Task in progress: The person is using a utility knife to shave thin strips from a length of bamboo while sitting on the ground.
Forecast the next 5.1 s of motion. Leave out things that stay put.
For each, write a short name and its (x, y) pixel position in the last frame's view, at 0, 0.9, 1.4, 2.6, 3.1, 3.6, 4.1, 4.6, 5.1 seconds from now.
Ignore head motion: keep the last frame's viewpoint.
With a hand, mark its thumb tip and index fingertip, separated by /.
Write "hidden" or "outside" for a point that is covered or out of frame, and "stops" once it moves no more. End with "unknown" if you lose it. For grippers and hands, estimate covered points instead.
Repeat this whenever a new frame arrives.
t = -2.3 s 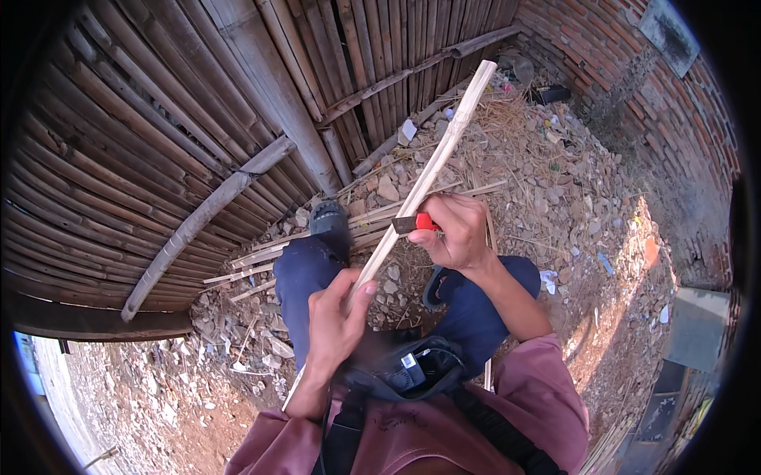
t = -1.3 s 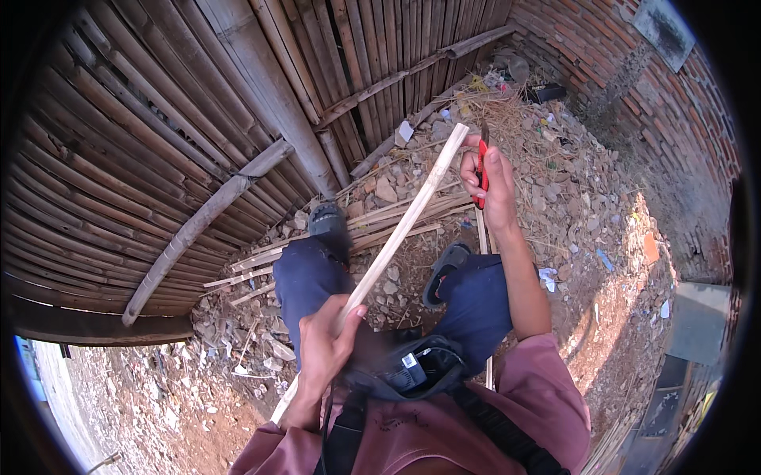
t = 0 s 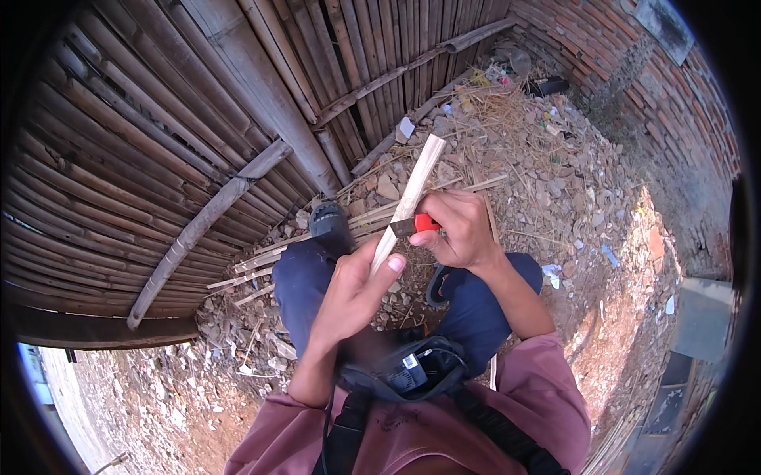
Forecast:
long pale bamboo strip: (389, 241) (386, 241) (372, 228) (375, 228) (362, 237) (374, 229) (375, 223) (368, 242) (372, 229)
red utility knife: (424, 223) (501, 132) (408, 230) (415, 205) (436, 190) (395, 234) (397, 227) (503, 130) (394, 240)
left hand: (394, 252)/(401, 256) (378, 272)/(380, 284) (372, 260)/(375, 265) (371, 265)/(368, 275) (359, 268)/(358, 282) (359, 263)/(361, 292) (360, 262)/(366, 284) (356, 278)/(358, 294) (369, 264)/(368, 268)
right hand: (401, 244)/(427, 218) (479, 142)/(488, 157) (387, 252)/(419, 228) (413, 185)/(439, 186) (426, 199)/(438, 191) (375, 256)/(407, 232) (373, 245)/(409, 224) (495, 132)/(487, 150) (374, 261)/(406, 235)

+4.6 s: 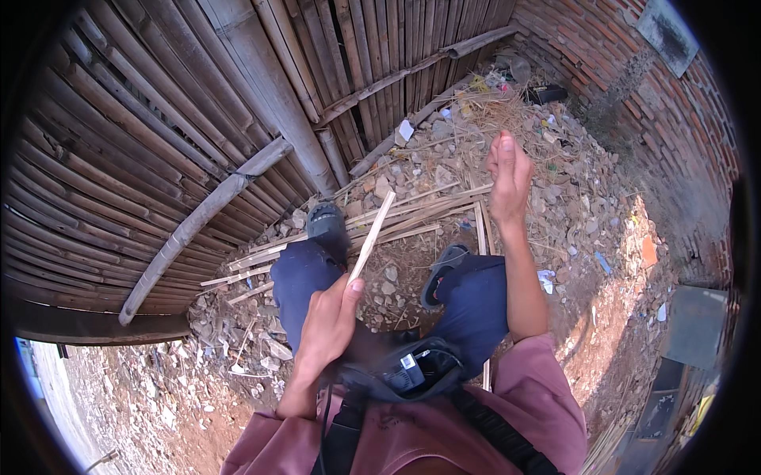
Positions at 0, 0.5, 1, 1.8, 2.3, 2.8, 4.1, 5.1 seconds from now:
long pale bamboo strip: (369, 243) (374, 230) (381, 243) (377, 229) (380, 224) (377, 218) (371, 219) (358, 219)
red utility knife: (505, 137) (396, 242) (449, 161) (398, 242) (398, 236) (399, 223) (394, 225) (385, 199)
left hand: (357, 279)/(358, 295) (371, 265)/(369, 269) (375, 284)/(367, 293) (377, 269)/(367, 267) (377, 267)/(367, 270) (372, 265)/(364, 270) (363, 265)/(355, 272) (360, 241)/(355, 254)
right hand: (498, 138)/(488, 155) (376, 262)/(407, 236) (434, 162)/(453, 173) (375, 262)/(405, 236) (374, 253)/(410, 228) (374, 241)/(413, 218) (396, 222)/(388, 202) (394, 194)/(384, 173)

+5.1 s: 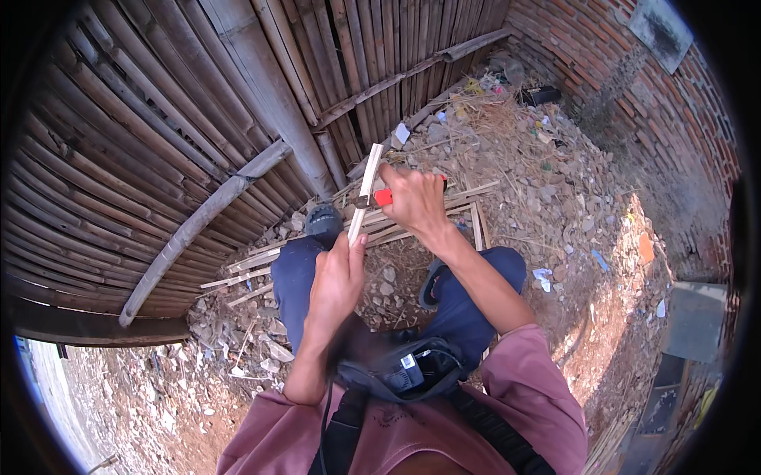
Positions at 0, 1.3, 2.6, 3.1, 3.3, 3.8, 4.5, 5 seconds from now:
long pale bamboo strip: (359, 216) (363, 217) (360, 222) (380, 215) (373, 209) (369, 217) (381, 234) (364, 224)
red utility knife: (385, 197) (391, 196) (455, 149) (424, 187) (415, 191) (385, 235) (432, 187) (397, 226)
left hand: (361, 237)/(356, 250) (360, 239)/(355, 250) (365, 250)/(359, 264) (372, 243)/(372, 268) (363, 242)/(366, 268) (378, 251)/(373, 248) (372, 285)/(372, 282) (361, 261)/(370, 253)
right hand: (393, 192)/(384, 172) (393, 190)/(386, 180) (442, 156)/(429, 154) (395, 191)/(382, 177) (402, 196)/(401, 184) (372, 249)/(389, 232) (394, 201)/(388, 187) (376, 234)/(381, 221)

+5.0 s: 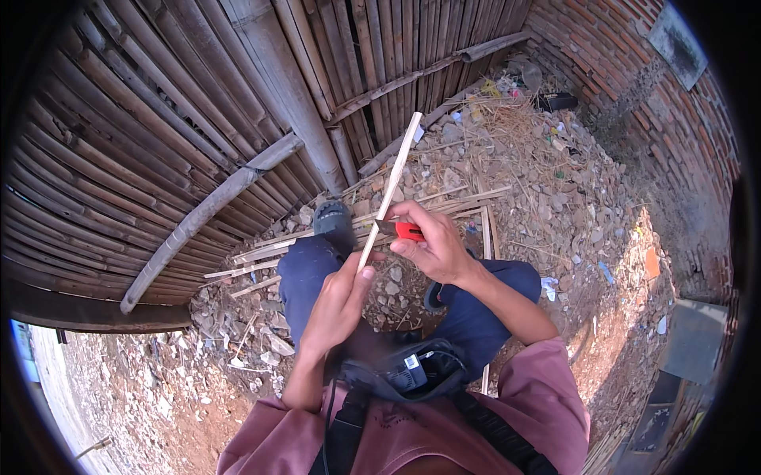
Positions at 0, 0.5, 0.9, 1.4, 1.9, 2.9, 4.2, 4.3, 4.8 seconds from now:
long pale bamboo strip: (376, 227) (393, 240) (410, 247) (395, 190) (394, 179) (390, 173) (390, 183) (390, 182) (386, 188)
red utility knife: (409, 232) (453, 190) (508, 166) (390, 248) (385, 256) (382, 245) (379, 261) (379, 261) (403, 220)
left hand: (371, 265)/(380, 257) (378, 307)/(372, 270) (361, 320)/(361, 326) (361, 285)/(360, 294) (363, 279)/(359, 282) (359, 272)/(355, 276) (361, 279)/(354, 281) (360, 279)/(355, 280) (357, 281)/(351, 287)
right hand: (387, 239)/(393, 225) (417, 192)/(413, 198) (486, 146)/(474, 151) (376, 259)/(391, 242) (371, 268)/(388, 252) (369, 255)/(391, 244) (368, 275)/(386, 261) (368, 274)/(386, 260) (390, 228)/(409, 224)

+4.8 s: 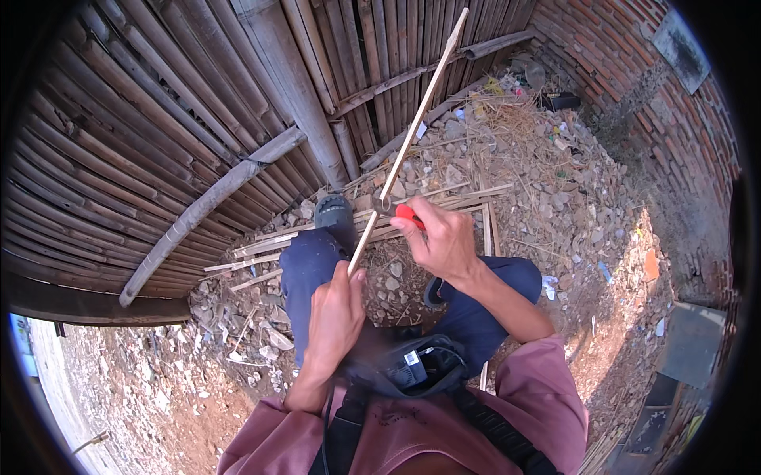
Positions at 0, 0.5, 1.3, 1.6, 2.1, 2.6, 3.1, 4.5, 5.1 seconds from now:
long pale bamboo strip: (390, 182) (397, 185) (388, 223) (370, 204) (409, 200) (416, 200) (393, 178) (411, 192) (400, 178)
red utility knife: (407, 214) (415, 206) (501, 98) (507, 120) (469, 145) (491, 150) (438, 169) (457, 154) (409, 205)
left hand: (359, 274)/(353, 280) (357, 282)/(350, 287) (338, 318)/(331, 323) (330, 310)/(324, 316) (366, 275)/(362, 280) (365, 275)/(370, 274) (356, 251)/(369, 263) (359, 283)/(365, 293) (355, 272)/(362, 282)
right hand: (393, 222)/(412, 218) (402, 214)/(420, 208) (491, 93)/(493, 107) (493, 105)/(495, 118) (454, 121)/(435, 122) (483, 125)/(452, 120) (431, 177)/(431, 168) (445, 161)/(457, 162) (394, 216)/(418, 204)

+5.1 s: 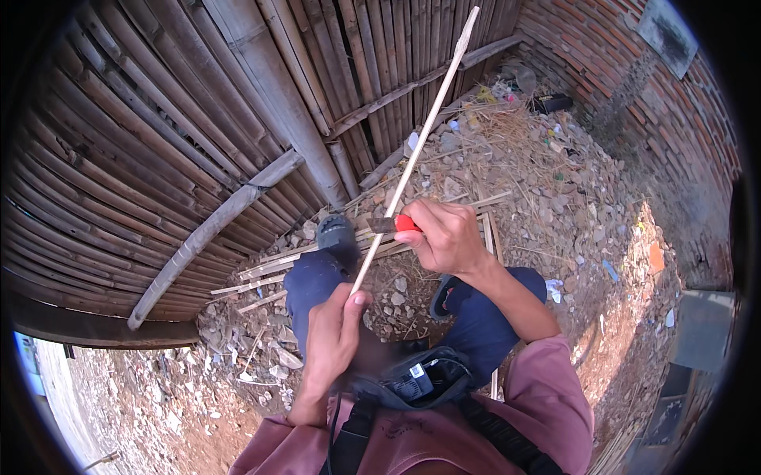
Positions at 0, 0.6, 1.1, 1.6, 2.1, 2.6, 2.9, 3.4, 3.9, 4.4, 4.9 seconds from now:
long pale bamboo strip: (396, 197) (395, 192) (383, 218) (391, 201) (381, 214) (388, 190) (387, 198) (385, 195) (393, 219) (403, 208) (398, 212)
red utility knife: (405, 223) (409, 214) (416, 208) (395, 239) (453, 167) (385, 252) (403, 222) (390, 245) (449, 172) (425, 211) (432, 199)
left hand: (357, 290)/(364, 300) (353, 293)/(362, 304) (349, 302)/(357, 313) (353, 296)/(361, 309) (347, 306)/(353, 318) (352, 289)/(364, 303) (353, 293)/(359, 303) (355, 291)/(355, 298) (357, 310)/(351, 311) (361, 311)/(359, 319) (360, 316)/(356, 325)
right hand: (391, 235)/(414, 221) (406, 204)/(424, 198) (406, 214)/(421, 207) (379, 253)/(404, 237) (439, 175)/(447, 176) (373, 260)/(394, 246) (387, 235)/(408, 226) (374, 257)/(398, 245) (436, 177)/(447, 180) (407, 224)/(428, 211) (412, 213)/(436, 200)

